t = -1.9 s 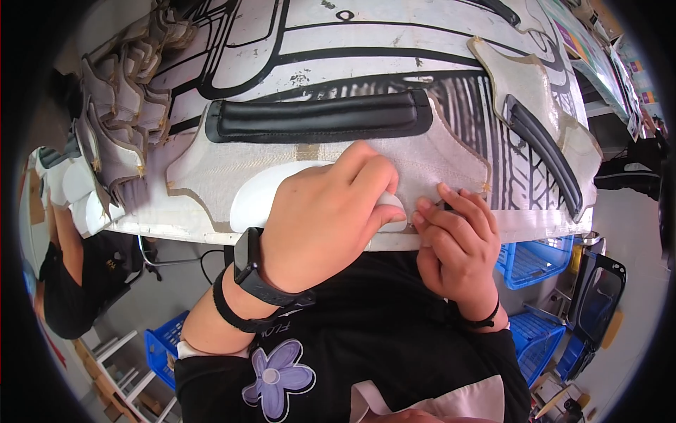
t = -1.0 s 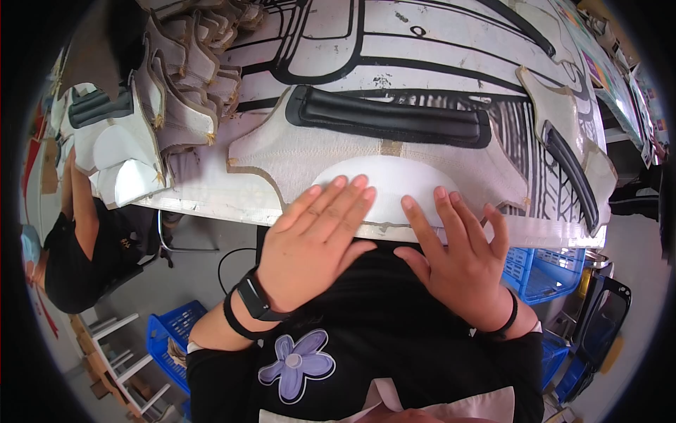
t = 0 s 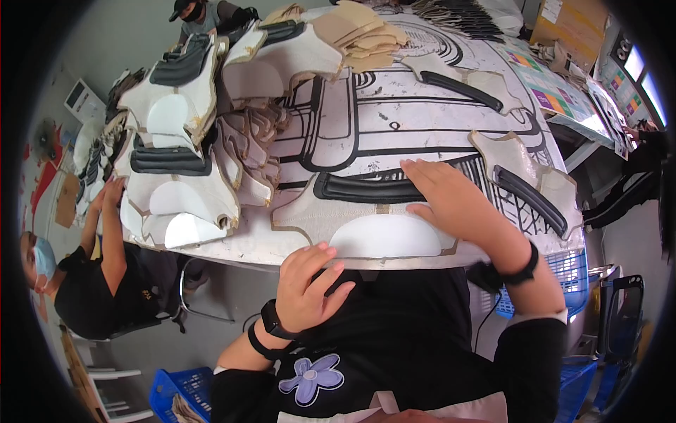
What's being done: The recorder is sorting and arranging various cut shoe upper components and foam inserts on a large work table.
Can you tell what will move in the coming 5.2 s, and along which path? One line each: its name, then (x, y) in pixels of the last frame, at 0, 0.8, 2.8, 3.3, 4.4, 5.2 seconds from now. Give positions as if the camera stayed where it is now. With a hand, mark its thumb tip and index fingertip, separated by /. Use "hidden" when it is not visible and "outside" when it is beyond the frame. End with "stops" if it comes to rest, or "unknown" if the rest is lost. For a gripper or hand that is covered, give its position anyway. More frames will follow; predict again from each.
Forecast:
beige shoe upper with black collar and white insert: (378, 209) (472, 115) (408, 52) (378, 39) (385, 27) (399, 2)
left hand: (349, 280)/(346, 259) (378, 231)/(378, 130) (401, 81)/(391, 35) (355, 67)/(354, 30) (350, 55)/(353, 25) (341, 62)/outside
right hand: (409, 206)/(408, 164) (459, 194)/(460, 163) (426, 92)/(436, 52) (416, 61)/(414, 19) (431, 46)/(426, 24) (481, 52)/outside

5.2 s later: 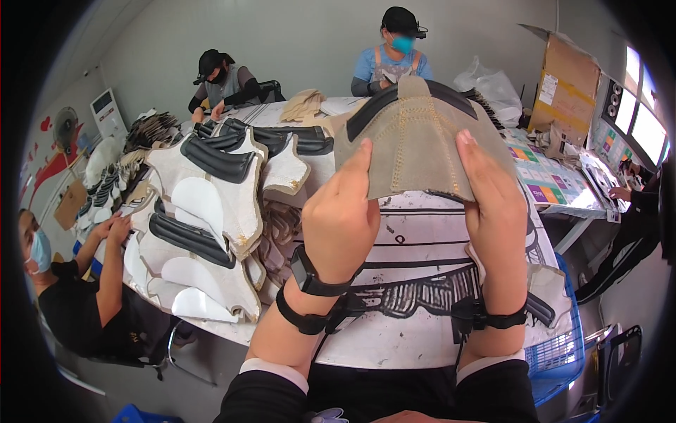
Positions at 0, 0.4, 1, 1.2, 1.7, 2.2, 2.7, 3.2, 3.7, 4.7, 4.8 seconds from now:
beige shoe upper with black collar and white insert: (417, 137) (423, 142) (428, 163) (460, 184) (473, 191) (380, 190) stops
beige shoe upper with black collar: (541, 291) (541, 291) (541, 291) (541, 291) (541, 291) (541, 291) (541, 291) (528, 272) (509, 283) (505, 271) (504, 272)
left hand: (362, 195)/(370, 140) (419, 207)/(419, 195) (436, 210)/(443, 197) (459, 233)/(470, 223) (470, 287)/(469, 295) (468, 284)/(468, 290) (447, 270)/(448, 274) (414, 239)/(417, 236) (408, 274)/(407, 268) stops
right hand: (481, 187)/(465, 140) (450, 205)/(447, 159) (494, 200)/(520, 172) (496, 239)/(492, 227) (514, 177)/(512, 171) (419, 140)/(434, 115) (521, 260)/(520, 234) (524, 302)/(524, 291) (529, 297)/(528, 291) (531, 283)/(531, 281) (531, 282)/(531, 280)

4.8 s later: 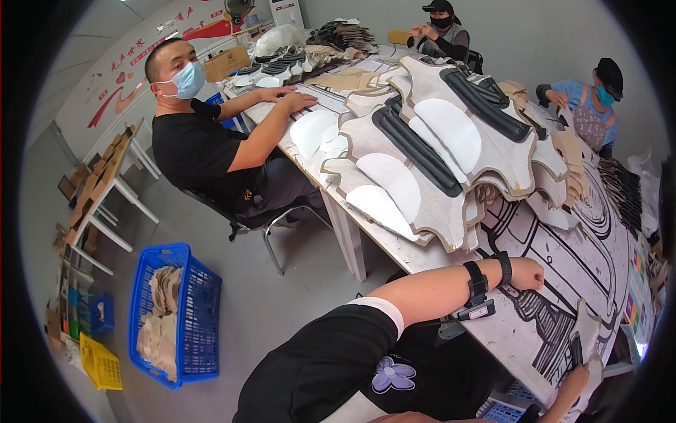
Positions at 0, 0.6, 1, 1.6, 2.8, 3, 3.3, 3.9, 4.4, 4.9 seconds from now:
beige shoe upper with black collar: (585, 341) (583, 347) (586, 349) (565, 319) (606, 281) (577, 259) (622, 280) (619, 197) (291, 88) (314, 84)
left hand: (539, 287)/(537, 285) (553, 298)/(561, 288) (243, 142)/(249, 149) (491, 343)/(534, 334) (551, 328)/(557, 323) (547, 323)/(570, 290) (569, 318)/(594, 296) (598, 211)/(599, 189) (275, 101)/(284, 100) (312, 100)/(309, 115)
right hand: (579, 371)/(579, 371) (570, 367)/(575, 362) (571, 382)/(578, 371) (568, 359)/(578, 342) (591, 312)/(604, 294) (598, 302)/(605, 289) (608, 312)/(613, 316) (574, 319)/(588, 311) (572, 315)/(585, 304) (576, 309)/(587, 295)

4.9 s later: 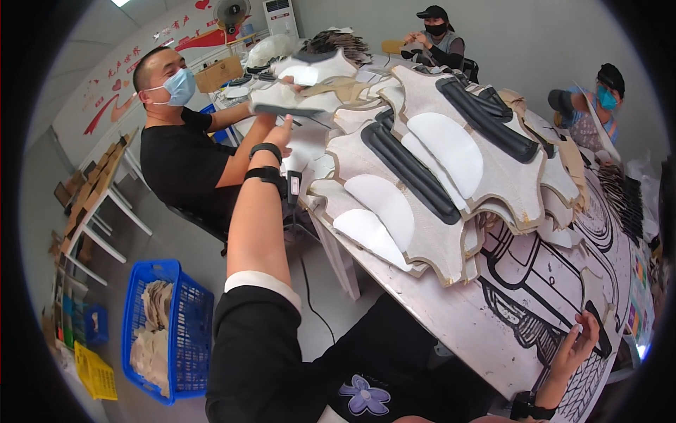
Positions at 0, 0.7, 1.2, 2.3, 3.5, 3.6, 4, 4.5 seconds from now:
beige shoe upper with black collar: (290, 100) (297, 143) stops
beige shoe upper with black collar: (599, 309) (596, 289) (600, 309) (605, 324) (509, 307) (508, 306) (511, 318) (509, 325)
left hand: (288, 117)/(287, 133) (277, 313)/(254, 292) (459, 359)/(493, 354) (437, 341)/(458, 328) (327, 322)/(334, 333) (301, 349)/(306, 370) (483, 310)/(516, 309) (516, 280)/(515, 274)
right hand: (576, 329)/(587, 315) (595, 316)/(599, 306) (589, 332)/(591, 327) (618, 327)/(624, 317) (545, 327)/(541, 311) (545, 325)/(538, 310) (545, 327)/(540, 308) (542, 339)/(540, 320)

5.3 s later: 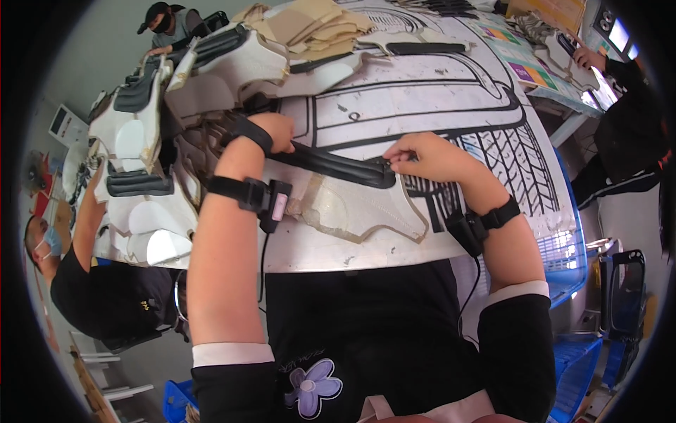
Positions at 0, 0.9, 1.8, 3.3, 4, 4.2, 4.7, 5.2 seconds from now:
beige shoe upper with black collar: (333, 194) (348, 192) stops
white half-oval foam insert: hidden hidden hidden (109, 244) (196, 247) (332, 278) (417, 198) (361, 245)
left hand: (288, 153)/(283, 139) (272, 243)/(267, 221) (151, 277)/(136, 274) (125, 259)/(119, 257) (151, 308)/(153, 267) (272, 294)/(281, 305) (288, 269)/(278, 244) (320, 267)/(317, 243)
right hand: (397, 169)/(388, 156) (453, 129)/(444, 120) unknown

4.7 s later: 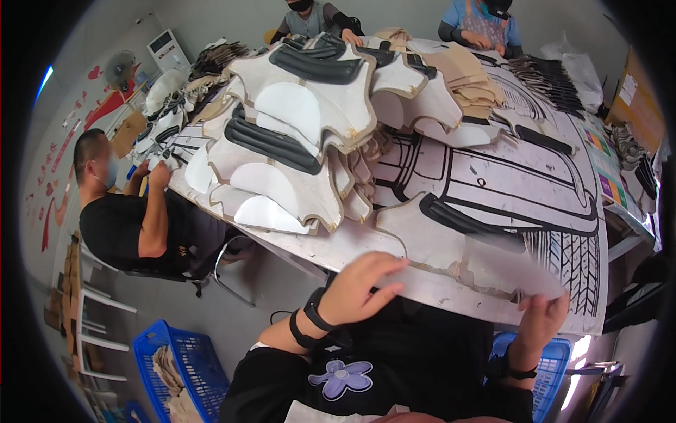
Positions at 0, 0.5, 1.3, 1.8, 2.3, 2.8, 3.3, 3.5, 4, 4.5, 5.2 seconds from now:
beige shoe upper with black collar: (456, 241) (456, 241) (456, 241) (456, 241) (456, 241) (466, 249) (467, 249) (467, 249) (467, 248) (451, 253) (450, 256)
white half-oval foam insert: (515, 268) (463, 297) (455, 302) (444, 287) (467, 268) (577, 204) (585, 219) (579, 209) (589, 205) (532, 239) (526, 250)
left hand: (398, 286)/(403, 263) (431, 294)/(436, 275) (420, 285)/(410, 278) (397, 290)/(391, 272) (423, 262)/(421, 258) (415, 270)/(424, 225) (403, 265)/(418, 231) (402, 252)/(421, 229) (398, 250)/(419, 229) (380, 261)/(401, 245) (359, 268)/(373, 252)
right hand: (536, 294)/(542, 281) (505, 300)/(506, 297) (484, 317)/(506, 294) (504, 332)/(535, 303) (510, 281)/(512, 274) (577, 263)/(568, 255) (568, 276)/(568, 273) (571, 266)/(565, 265) (587, 258)/(584, 256) (557, 241)/(562, 253) (535, 176)/(533, 169)

